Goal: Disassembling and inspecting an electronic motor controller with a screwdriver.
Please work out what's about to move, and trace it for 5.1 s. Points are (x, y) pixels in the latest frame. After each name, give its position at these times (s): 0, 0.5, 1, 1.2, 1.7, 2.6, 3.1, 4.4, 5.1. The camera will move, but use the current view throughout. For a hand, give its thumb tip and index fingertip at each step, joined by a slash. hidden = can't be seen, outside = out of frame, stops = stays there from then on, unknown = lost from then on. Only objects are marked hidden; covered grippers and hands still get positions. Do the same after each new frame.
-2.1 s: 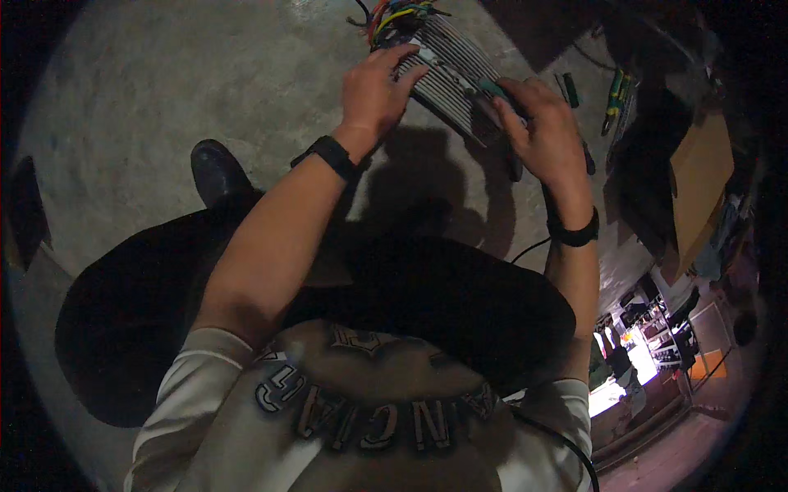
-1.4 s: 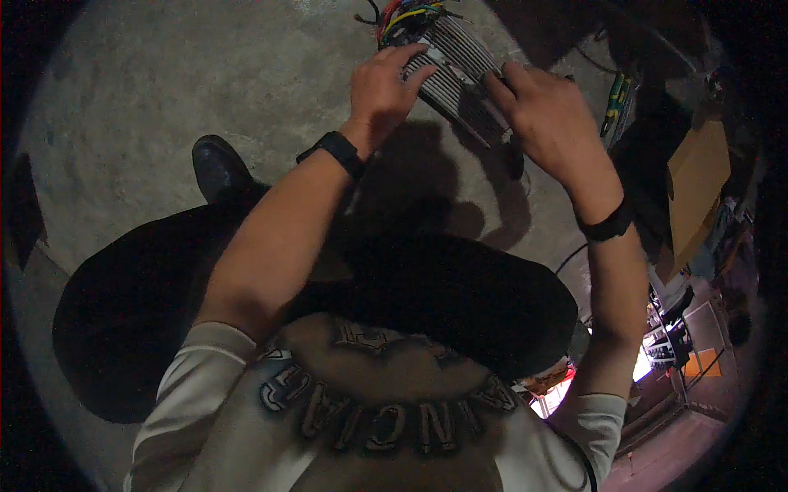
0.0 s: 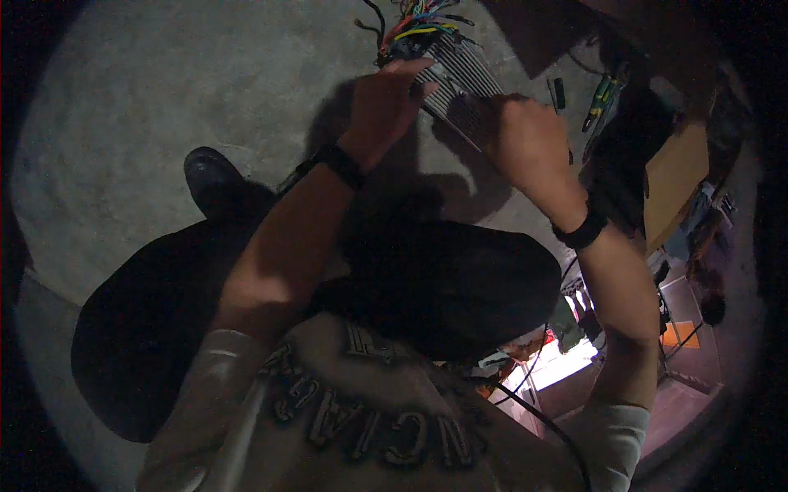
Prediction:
finned metal motor controller with wires: (459, 89) (463, 88) (455, 87) (448, 80) (437, 74) (438, 75) (442, 79) (482, 105) (508, 119)
teal-handled screwdriver: (484, 103) (495, 123) (542, 142) (521, 148) (529, 153) (567, 217) stops
left hand: (436, 88)/(429, 61) (441, 90)/(432, 64) (418, 65)/(400, 44) (410, 59)/(394, 36) (393, 49)/(371, 42) (399, 53)/(371, 50) (398, 54)/(376, 54) (418, 43)/(392, 32) (528, 86)/(513, 52)
right hand: (476, 125)/(491, 120) (482, 106)/(493, 113) (528, 124)/(531, 121) (506, 134)/(511, 139) (500, 126)/(502, 128) (475, 102)/(458, 104) (488, 92)/(473, 95) (521, 146)/(552, 109) (520, 142)/(549, 97)

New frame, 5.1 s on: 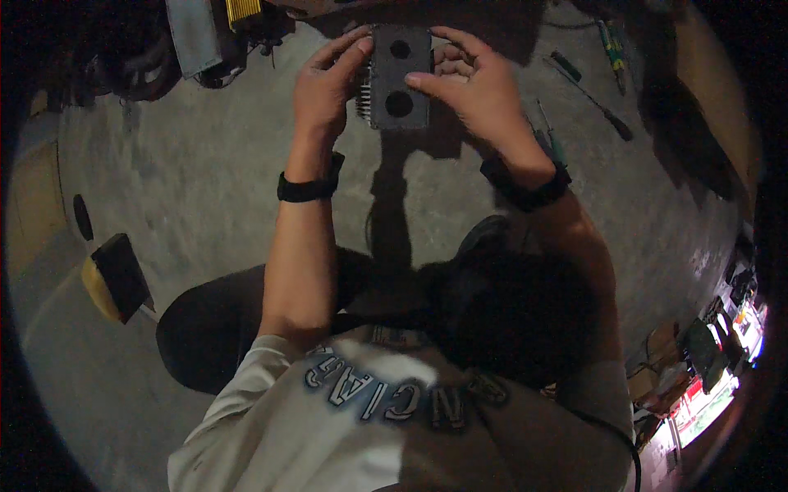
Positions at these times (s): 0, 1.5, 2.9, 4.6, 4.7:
finned metal motor controller with wires: (396, 76) (378, 71) (400, 73) stops
left hand: (366, 42)/(366, 33) (342, 37)/(349, 32) (368, 53)/(370, 31) (401, 58)/(388, 27) (403, 61)/(388, 28)
right hand: (405, 84)/(429, 37) (406, 123)/(413, 38) (433, 123)/(432, 45) (422, 61)/(446, 38) (421, 61)/(446, 37)

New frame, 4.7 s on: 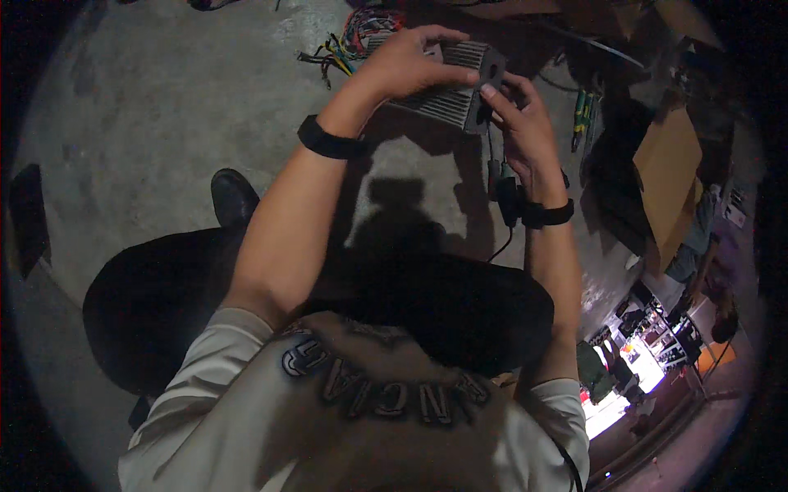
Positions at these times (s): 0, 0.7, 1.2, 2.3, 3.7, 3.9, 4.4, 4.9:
finned metal motor controller with wires: (449, 86) (446, 83) (451, 93) (449, 92) (415, 71) (435, 81) (453, 92) (458, 98)
teal-handled screwdriver: hidden hidden hidden hidden (499, 160) (507, 159) (570, 121) (582, 105)
left hand: (473, 81)/(459, 42) (428, 123)/(456, 30) (418, 133)/(457, 41) (419, 153)/(449, 43) (426, 85)/(409, 30) (447, 101)/(418, 30) (460, 113)/(445, 43) (458, 117)/(451, 50)
right hand: (484, 87)/(494, 72) (471, 85)/(484, 73) (471, 95)/(479, 84) (474, 86)/(479, 82) (499, 165)/(507, 162) (505, 167)/(514, 159) (600, 143)/(603, 125) (614, 125)/(622, 109)

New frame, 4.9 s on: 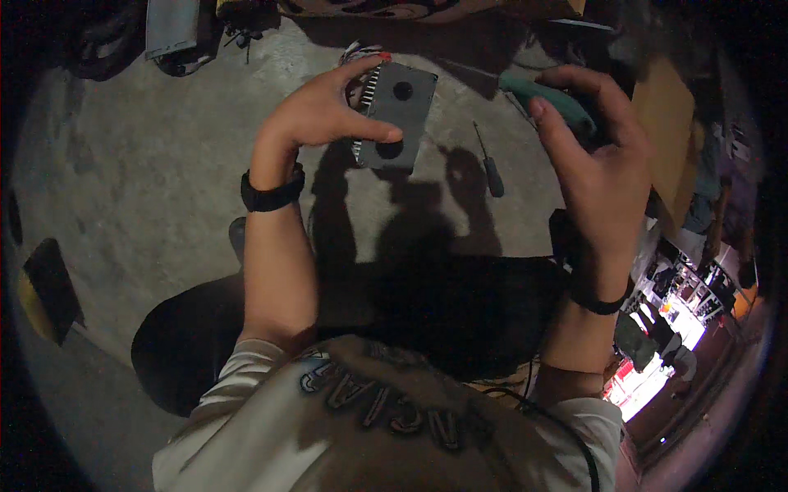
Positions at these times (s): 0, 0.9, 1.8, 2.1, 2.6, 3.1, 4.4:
finned metal motor controller with wires: (394, 116) (396, 114) (395, 113) (393, 114) (399, 114) (390, 115) (405, 135)
teal-handled screwdriver: (517, 86) (510, 84) (495, 92) (485, 95) (491, 99) (487, 86) (506, 127)
left hand: (392, 138)/(380, 67) (393, 135)/(384, 70) (395, 133)/(380, 65) (395, 134)/(384, 66) (397, 140)/(384, 62) (394, 141)/(382, 66) (404, 155)/(394, 88)
right hand: (539, 105)/(549, 81) (535, 90)/(543, 74) (525, 114)/(525, 90) (513, 127)/(506, 94) (520, 129)/(502, 100) (509, 103)/(509, 89) (515, 140)/(523, 124)

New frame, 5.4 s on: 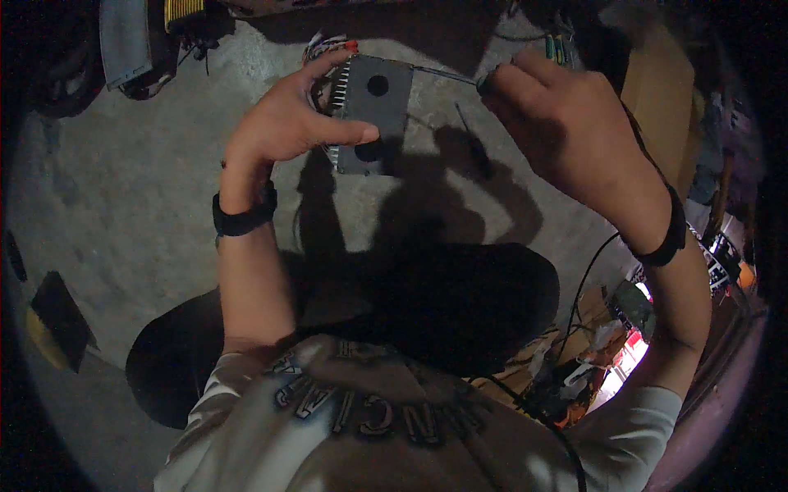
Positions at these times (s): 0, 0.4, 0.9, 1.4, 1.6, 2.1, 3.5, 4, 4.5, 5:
finned metal motor controller with wires: (369, 114) (385, 118) (375, 104) (379, 98) (379, 95) (375, 90) (387, 96) (388, 99) (393, 104) (414, 113)
teal-handled screwdriver: (485, 86) (498, 90) (499, 80) (496, 184) (495, 192) (488, 187) (479, 198) (478, 202) (482, 208) (496, 211)
left hand: (374, 137)/(350, 61) (381, 141)/(359, 62) (380, 121)/(352, 52) (378, 115)/(349, 48) (380, 115)/(352, 49) (373, 109)/(340, 46) (390, 113)/(354, 46) (394, 118)/(366, 49) (399, 122)/(370, 51) (425, 130)/(398, 57)
right hand: (511, 107)/(499, 84) (514, 105)/(513, 85) (514, 99)/(522, 74) (520, 199)/(521, 174) (519, 203)/(520, 182) (510, 204)/(509, 183) (494, 226)/(495, 214) (492, 220)/(495, 203) (489, 232)/(499, 224) (506, 223)/(514, 208)

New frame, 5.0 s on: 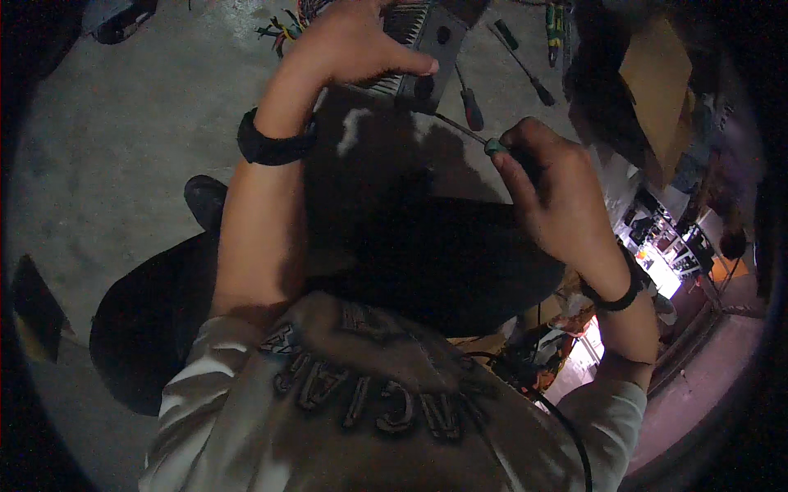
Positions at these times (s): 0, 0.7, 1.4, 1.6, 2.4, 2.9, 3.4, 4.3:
finned metal motor controller with wires: (412, 52) (392, 33) (391, 31) (393, 30) (378, 26) (381, 26) (386, 28) (403, 27)
teal-handled screwdriver: (495, 149) (484, 136) (490, 138) (488, 139) (480, 122) (474, 124) (480, 129) (497, 122)
left hand: (423, 68)/outside (401, 41)/outside (402, 37)/outside (405, 38)/outside (389, 31)/outside (391, 34)/outside (399, 34)/outside (439, 34)/outside
right hand: (505, 161)/(512, 147) (494, 162)/(506, 151) (503, 157)/(500, 147) (503, 162)/(502, 146) (503, 156)/(497, 129) (499, 153)/(490, 128) (507, 157)/(498, 133) (523, 151)/(514, 130)

